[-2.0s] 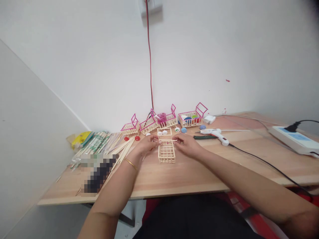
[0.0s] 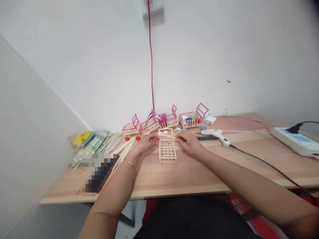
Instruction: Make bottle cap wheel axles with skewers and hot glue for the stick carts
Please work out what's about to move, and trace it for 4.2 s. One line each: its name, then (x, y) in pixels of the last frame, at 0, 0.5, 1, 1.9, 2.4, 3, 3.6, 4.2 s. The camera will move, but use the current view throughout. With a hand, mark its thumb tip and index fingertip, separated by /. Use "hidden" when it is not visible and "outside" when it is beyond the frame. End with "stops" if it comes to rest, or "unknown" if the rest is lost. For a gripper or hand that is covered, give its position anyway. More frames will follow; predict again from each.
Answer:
plain wooden stick cart: (167, 148) (168, 149) (164, 136) (166, 134) (165, 134) (167, 135) stops
short wooden skewer: (168, 137) (171, 133) (182, 127) (180, 128) (177, 128) (180, 130) (179, 131) (177, 134)
short wooden skewer: hidden hidden hidden (154, 157) (153, 157) (151, 162) (154, 165) (156, 166)
left hand: (159, 143)/(160, 141) (158, 153)/(165, 152) (160, 147)/(162, 141) (162, 141)/(161, 139) (162, 142)/(160, 140) (167, 143)/(166, 150) (166, 143)/(167, 152) (167, 141)/(171, 154)
right hand: (177, 139)/(175, 140) (178, 137)/(176, 139) (180, 134)/(181, 135) (177, 136)/(179, 137) (176, 137)/(178, 138) (180, 136)/(180, 138) (180, 136)/(178, 135) (178, 138)/(177, 138)

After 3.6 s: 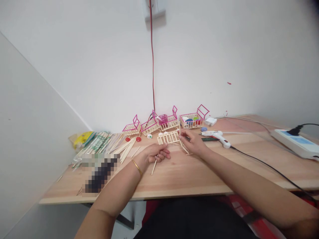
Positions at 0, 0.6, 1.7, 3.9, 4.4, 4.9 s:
short wooden skewer: (155, 166) (157, 167) (154, 146) (160, 136) hidden hidden
left hand: (167, 143)/(168, 153) (168, 142)/(171, 155) (151, 126)/(158, 130) (163, 139)/(162, 139) (161, 134)/(160, 141) (159, 133)/(158, 141)
right hand: (180, 137)/(179, 136) (179, 139)/(178, 139) (179, 142)/(178, 144) (182, 132)/(183, 132) (182, 134)/(182, 129) (179, 139)/(179, 138)

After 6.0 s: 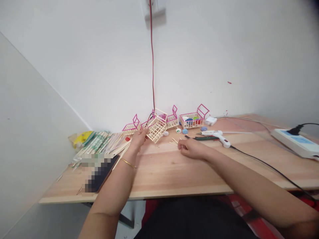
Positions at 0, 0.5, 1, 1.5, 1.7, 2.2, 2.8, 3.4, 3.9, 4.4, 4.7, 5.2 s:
plain wooden stick cart: (157, 129) (159, 135) (153, 135) stops
short wooden skewer: (175, 141) (179, 131) (173, 135) (170, 141) (170, 144) (173, 148) (170, 150) (169, 152) (168, 153) stops
short wooden skewer: hidden hidden (146, 126) (162, 146) (164, 148) (166, 143) (162, 140) (162, 142) stops
left hand: (148, 126)/(150, 134) (151, 132)/(150, 141) (147, 128)/(145, 130) (160, 132)/(162, 127) (162, 133)/(164, 127) (175, 143)/(176, 142) (170, 138)/(170, 142) (170, 139)/(171, 143) (170, 139)/(171, 144) (171, 141)/(172, 146) stops
right hand: (184, 151)/(181, 151) (182, 138)/(181, 137) (178, 142)/(179, 142) (173, 151)/(169, 150) (172, 153)/(170, 154) (171, 154)/(173, 157) (172, 154)/(172, 155) (189, 119)/(187, 120) (192, 117)/(193, 116) (187, 118)/(185, 118) (188, 117)/(184, 115) (192, 111)/(190, 110)

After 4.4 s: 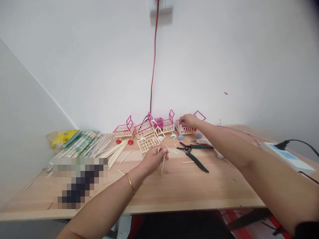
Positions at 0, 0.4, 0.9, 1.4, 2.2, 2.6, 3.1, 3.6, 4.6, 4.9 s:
short wooden skewer: (163, 164) (163, 164) (163, 163) (163, 165) (162, 164) (162, 164) (160, 149) (165, 160) (163, 165) (163, 164)
short wooden skewer: (158, 151) (159, 151) (158, 151) (159, 151) (159, 151) (158, 151) (149, 143) (156, 148) stops
white bottle cap: hidden hidden hidden hidden hidden hidden (175, 138) (170, 150) stops
left hand: (168, 149)/(168, 153) (168, 149)/(168, 154) (168, 149)/(168, 155) (168, 149)/(168, 155) (168, 149)/(168, 155) (167, 149)/(167, 155) (157, 139)/(156, 143) (169, 148)/(165, 149) (168, 153)/(167, 155) (169, 151)/(167, 154)
right hand: (184, 124)/(181, 123) (185, 123)/(180, 120) (189, 117)/(187, 116) (183, 125)/(183, 124) (181, 126)/(183, 125) (183, 125)/(184, 125) (175, 135)/(174, 136) (169, 148)/(169, 147) (168, 155)/(167, 150) (168, 153)/(167, 150)

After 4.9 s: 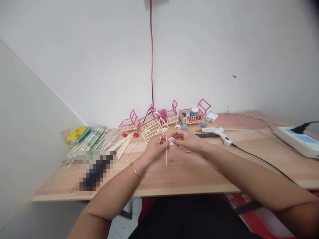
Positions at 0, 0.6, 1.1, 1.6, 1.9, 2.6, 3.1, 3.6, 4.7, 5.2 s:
short wooden skewer: (166, 153) (168, 154) (166, 151) (168, 152) (167, 152) (168, 154) (167, 153) (163, 154) stops

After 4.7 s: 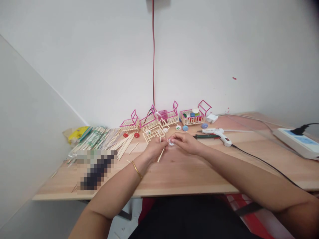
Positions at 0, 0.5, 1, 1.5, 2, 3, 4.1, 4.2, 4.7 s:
white bottle cap: (171, 143) (170, 142) (170, 143) (169, 143) (170, 144) (170, 145) (169, 146) (168, 144) (164, 139)
left hand: (171, 142)/(167, 148) (174, 142)/(169, 148) (175, 143)/(168, 150) (173, 141)/(167, 148) (174, 144)/(167, 151) (169, 145)/(168, 151) (167, 147)/(168, 150) (166, 144)/(167, 149) (163, 138)/(163, 142)
right hand: (172, 141)/(171, 143) (172, 143)/(171, 143) (172, 145)/(169, 143) (171, 144)/(169, 145) (173, 146)/(172, 146) (171, 145)/(170, 147) (172, 137)/(172, 143) (173, 137)/(175, 146) (165, 161)/(165, 162)

